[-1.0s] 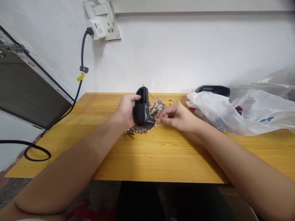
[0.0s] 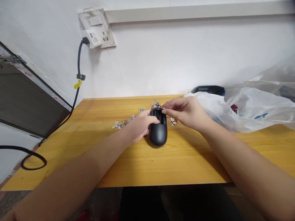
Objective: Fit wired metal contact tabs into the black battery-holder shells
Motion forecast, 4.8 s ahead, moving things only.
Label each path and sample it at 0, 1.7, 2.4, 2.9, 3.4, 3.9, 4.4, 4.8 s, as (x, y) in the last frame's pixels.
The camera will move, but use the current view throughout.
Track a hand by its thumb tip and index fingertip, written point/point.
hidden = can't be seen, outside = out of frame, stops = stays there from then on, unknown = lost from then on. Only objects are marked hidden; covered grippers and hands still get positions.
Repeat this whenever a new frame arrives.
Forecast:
black battery-holder shell: (158, 127) (158, 124) (159, 128) (161, 128) (162, 132) (161, 138) (158, 127) (151, 126)
small metal contact plate: (160, 109) (159, 117) (162, 108) (160, 108) (162, 108) (161, 115) hidden hidden
left hand: (162, 122)/(162, 115) (154, 106)/(156, 114) (158, 110)/(159, 117) (159, 109)/(159, 118) (162, 106)/(157, 121) (157, 118)/(150, 125) (166, 117)/(158, 105) (151, 117)/(157, 109)
right hand: (162, 113)/(162, 110) (164, 118)/(160, 115) (167, 109)/(163, 102) (164, 110)/(161, 109) (165, 112)/(160, 108) (162, 119)/(164, 120) (167, 106)/(165, 106) (171, 123)/(180, 125)

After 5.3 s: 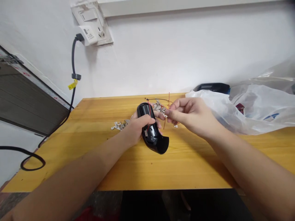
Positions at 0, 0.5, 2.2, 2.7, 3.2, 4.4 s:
black battery-holder shell: (150, 128) (149, 124) hidden (156, 140) (162, 149) (156, 148)
metal contact tab with red wire: (165, 115) (158, 121) (158, 128) hidden hidden hidden
left hand: (156, 121)/(156, 112) (161, 114)/(151, 106) unknown
right hand: (164, 111)/(171, 114) (158, 123)/(163, 114) (156, 130)/(162, 138) (159, 138)/(162, 148) (162, 148)/(170, 157) (164, 143)/(168, 152)

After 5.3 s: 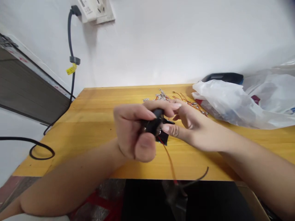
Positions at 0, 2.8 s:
left hand: (164, 140)/(153, 120) (169, 119)/(171, 96)

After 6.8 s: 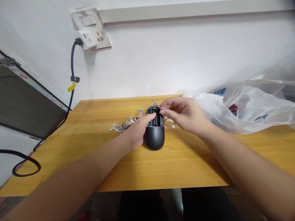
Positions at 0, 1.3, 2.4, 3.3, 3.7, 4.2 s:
black battery-holder shell: (155, 128) (160, 139) (156, 126) (149, 122) (151, 118) (153, 123)
small metal contact plate: (162, 109) (159, 115) hidden hidden hidden hidden
metal contact tab with red wire: hidden hidden (172, 128) (175, 126) (169, 109) (159, 122)
left hand: (157, 112)/(163, 118) (159, 112)/(155, 129) (157, 114)/(158, 114) (146, 129)/(156, 107) (153, 131)/(157, 113) (158, 135)/(159, 116)
right hand: (160, 112)/(160, 108) (162, 117)/(156, 115) (163, 109)/(161, 107) (176, 126)/(177, 126) (168, 113)/(173, 117) (159, 126)/(169, 129)

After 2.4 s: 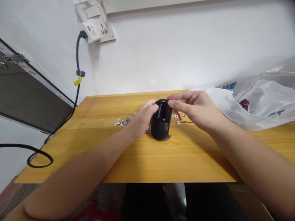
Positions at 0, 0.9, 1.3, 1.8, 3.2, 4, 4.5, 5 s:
black battery-holder shell: (161, 120) (154, 116) (156, 112) (158, 117) (169, 122) (165, 118) (166, 121) (167, 125)
metal contact tab with red wire: (178, 122) (180, 121) (175, 103) (164, 116) hidden hidden hidden hidden
left hand: (162, 108)/(163, 109) (152, 123)/(161, 100) (158, 125)/(162, 107) (163, 129)/(164, 110) (169, 137)/(172, 108) (171, 139)/(166, 108) (171, 137)/(165, 110) (168, 138)/(168, 118)
right hand: (169, 102)/(166, 101) (181, 121)/(182, 122) (174, 107)/(179, 111) (165, 120)/(174, 123) (169, 127)/(178, 133) (172, 123)/(174, 130) (172, 124)/(178, 133) (172, 128)/(177, 136)

